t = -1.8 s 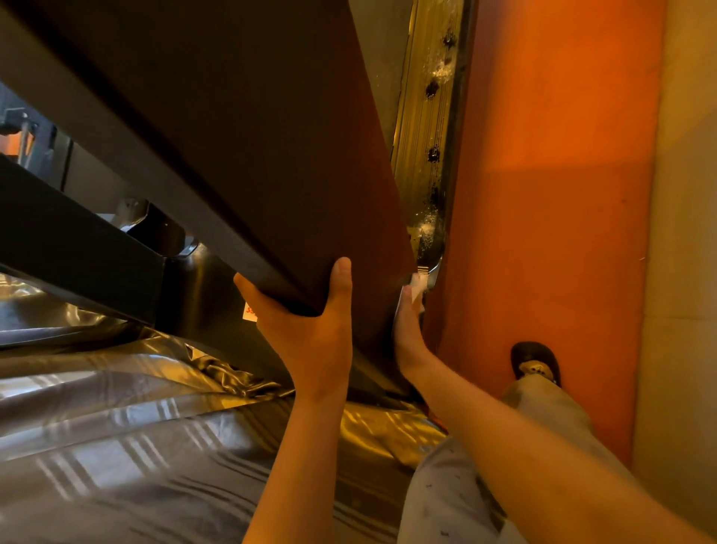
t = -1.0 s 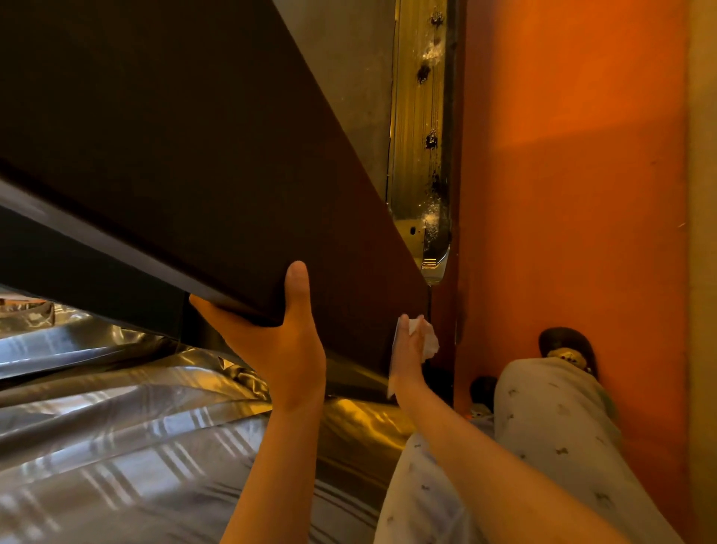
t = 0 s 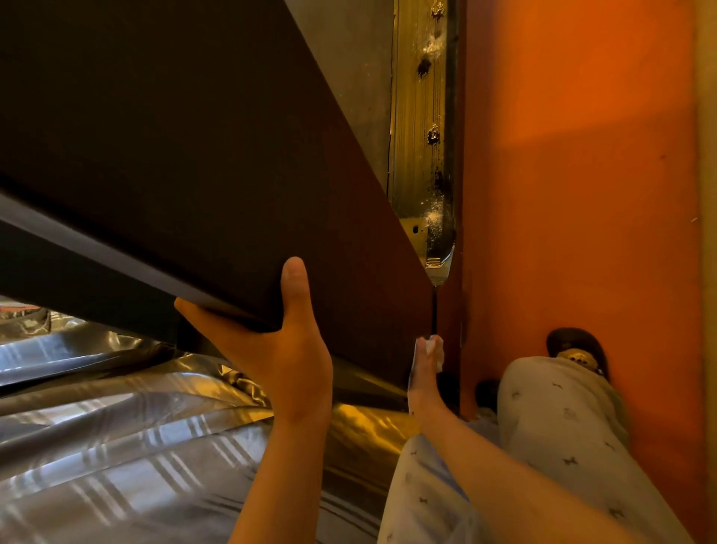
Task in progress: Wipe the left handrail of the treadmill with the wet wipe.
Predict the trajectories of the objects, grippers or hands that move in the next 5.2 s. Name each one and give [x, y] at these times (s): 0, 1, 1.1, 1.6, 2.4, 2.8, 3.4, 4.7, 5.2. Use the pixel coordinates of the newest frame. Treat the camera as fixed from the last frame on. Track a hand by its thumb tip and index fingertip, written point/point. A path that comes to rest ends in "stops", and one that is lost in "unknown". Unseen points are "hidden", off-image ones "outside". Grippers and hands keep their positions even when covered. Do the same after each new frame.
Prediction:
white wet wipe: [430, 352] [401, 305] [412, 322] [360, 259] [335, 478] hidden hidden outside hidden
left hand: [297, 267]/[199, 269] [308, 268]/[199, 272] [307, 269]/[203, 271] [306, 265]/[202, 256] [232, 450]/[192, 397] outside unknown
right hand: [418, 340]/[432, 340] [371, 291]/[404, 274] [386, 296]/[413, 293] [349, 264]/[352, 228] [265, 363]/[310, 490] unknown

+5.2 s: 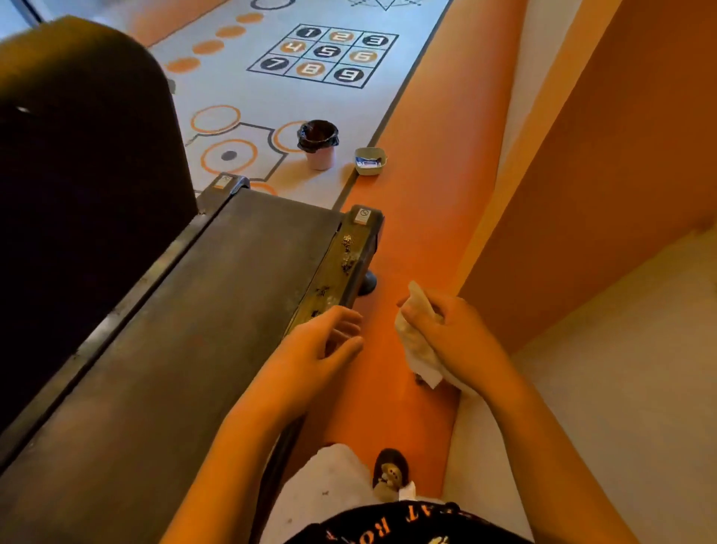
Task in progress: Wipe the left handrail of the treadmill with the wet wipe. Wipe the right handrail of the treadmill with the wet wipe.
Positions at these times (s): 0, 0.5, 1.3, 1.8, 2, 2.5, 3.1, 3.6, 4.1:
white wet wipe: [418, 334] [428, 222] [416, 117] [414, 93] [408, 85] [431, 35] [378, 18] [281, 11] [214, 9]
left hand: [363, 337]/[369, 318] [397, 196]/[396, 193] [390, 126]/[392, 126] [384, 99]/[386, 99] [377, 93]/[379, 94] [414, 42]/[413, 42] [362, 26]/[359, 26] [269, 20]/[265, 20] [213, 19]/[209, 23]
right hand: [406, 298]/[396, 306] [415, 199]/[410, 207] [414, 97]/[411, 101] [408, 77]/[406, 84] [400, 70]/[398, 77] [423, 27]/[420, 34] [371, 21]/[373, 18] [280, 11]/[273, 16] [210, 10]/[205, 13]

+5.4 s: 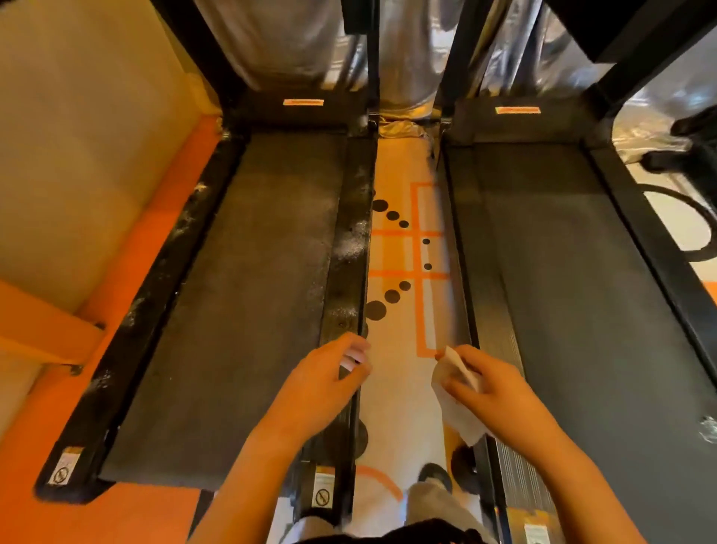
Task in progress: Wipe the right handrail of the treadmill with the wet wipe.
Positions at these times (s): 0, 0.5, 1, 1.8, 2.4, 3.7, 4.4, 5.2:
white wet wipe: [456, 393] [537, 317] [479, 190] [494, 31] [471, 32] outside outside outside
left hand: [367, 362]/[376, 351] [473, 307]/[470, 301] [439, 181]/[440, 179] [452, 25]/[451, 26] [446, 19]/[446, 20] outside outside outside
right hand: [443, 379]/[432, 360] [523, 311]/[514, 298] [469, 190]/[464, 185] [489, 27]/[488, 25] [462, 19]/[462, 19] outside outside outside

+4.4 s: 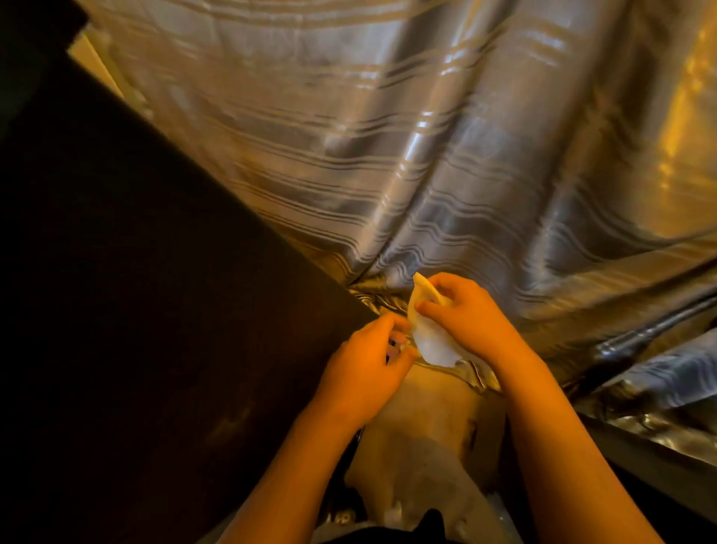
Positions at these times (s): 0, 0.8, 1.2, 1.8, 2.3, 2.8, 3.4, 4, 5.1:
white wet wipe: [431, 325] [421, 212] [359, 196] [346, 194] [335, 205] [309, 214] [269, 201] [295, 252] [298, 270]
left hand: [416, 349]/[414, 328] [400, 220]/[395, 207] [357, 203]/[340, 188] [337, 197]/[333, 219] [319, 220]/[313, 226] [296, 231]/[298, 234] [271, 232]/[248, 243] [298, 225]/[298, 238] [301, 261]/[319, 261]
right hand: [418, 303]/[416, 298] [406, 205]/[401, 201] [337, 189]/[334, 194] [317, 176]/[322, 182] [333, 183]/[324, 190] [295, 178]/[300, 201] [243, 192]/[246, 201] [261, 243]/[295, 263] [274, 254]/[230, 339]

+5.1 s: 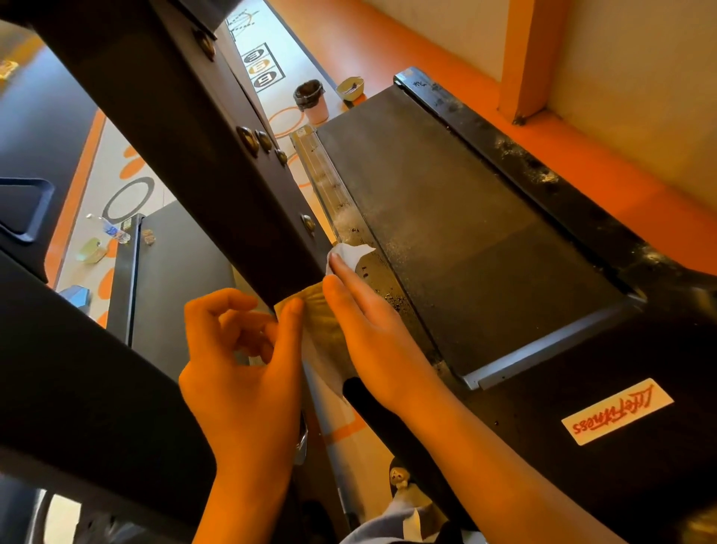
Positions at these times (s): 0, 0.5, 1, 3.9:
white wet wipe: [323, 308] [321, 270] [319, 234] [336, 245]

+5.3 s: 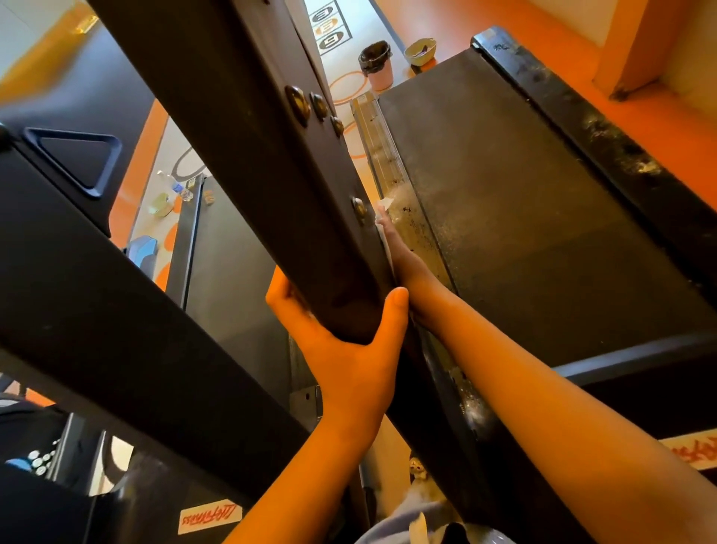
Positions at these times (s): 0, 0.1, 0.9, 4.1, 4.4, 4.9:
white wet wipe: [385, 230] [389, 237] [420, 335] [447, 389] [431, 353] [417, 316]
left hand: [399, 284]/[304, 250] [395, 290]/[303, 257] [398, 288]/[310, 252] [438, 356]/[336, 310] unknown
right hand: [377, 224]/[374, 215] [381, 230]/[382, 218] [419, 328]/[413, 293] [449, 388]/[439, 356] [426, 350]/[414, 332] [418, 301]/[413, 284]

